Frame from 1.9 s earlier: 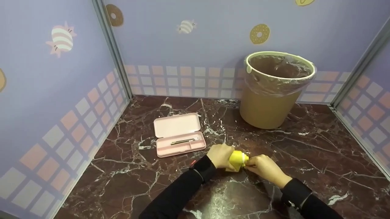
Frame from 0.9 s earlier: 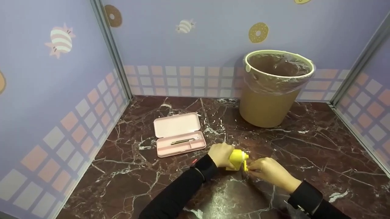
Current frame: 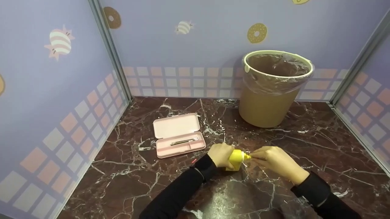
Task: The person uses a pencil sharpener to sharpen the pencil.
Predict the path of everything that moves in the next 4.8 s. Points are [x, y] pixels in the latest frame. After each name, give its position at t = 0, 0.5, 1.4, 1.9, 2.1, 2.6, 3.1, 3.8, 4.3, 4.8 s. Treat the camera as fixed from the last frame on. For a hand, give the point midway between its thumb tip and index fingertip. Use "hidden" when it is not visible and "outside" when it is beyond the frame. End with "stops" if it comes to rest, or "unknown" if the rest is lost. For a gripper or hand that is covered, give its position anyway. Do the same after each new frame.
right hand: [248, 156] [248, 150] [245, 143] [243, 145] [243, 148] [246, 160] [242, 164] [245, 168] [248, 161] [248, 150]

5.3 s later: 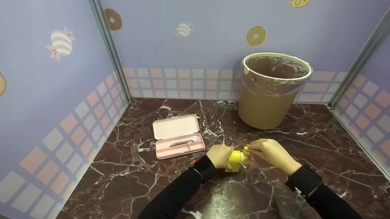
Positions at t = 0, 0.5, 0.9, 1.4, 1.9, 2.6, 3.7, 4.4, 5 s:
right hand: [246, 147] [243, 145] [242, 148] [243, 157] [241, 164] [243, 170] [247, 161] [246, 147] [243, 145]

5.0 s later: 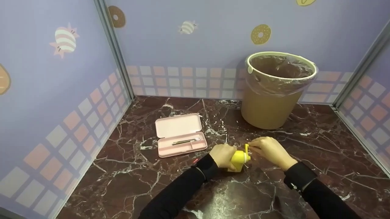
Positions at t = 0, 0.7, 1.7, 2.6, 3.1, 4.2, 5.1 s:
right hand: [246, 144] [245, 149] [245, 165] [247, 170] [248, 168] [250, 150] [247, 144]

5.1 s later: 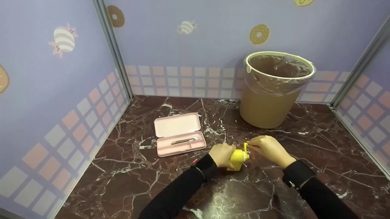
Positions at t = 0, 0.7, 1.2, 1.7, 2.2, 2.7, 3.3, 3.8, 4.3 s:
right hand: [245, 143] [243, 149] [244, 159] [244, 163] [243, 166] [245, 168] [249, 163] [249, 151] [246, 144]

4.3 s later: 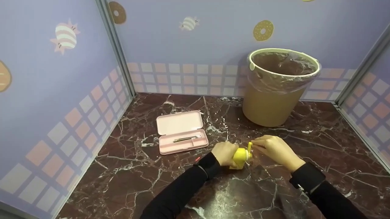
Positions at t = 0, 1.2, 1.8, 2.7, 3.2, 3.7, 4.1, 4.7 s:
right hand: [249, 143] [249, 158] [247, 163] [247, 167] [249, 166] [252, 160] [252, 157] [251, 145]

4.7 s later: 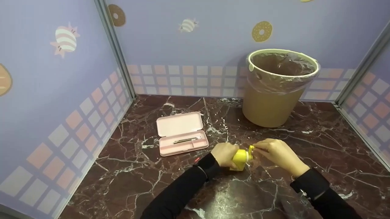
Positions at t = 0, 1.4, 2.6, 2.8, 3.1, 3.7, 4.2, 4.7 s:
right hand: [250, 146] [251, 157] [248, 168] [248, 169] [249, 170] [253, 160] [252, 148] [250, 143]

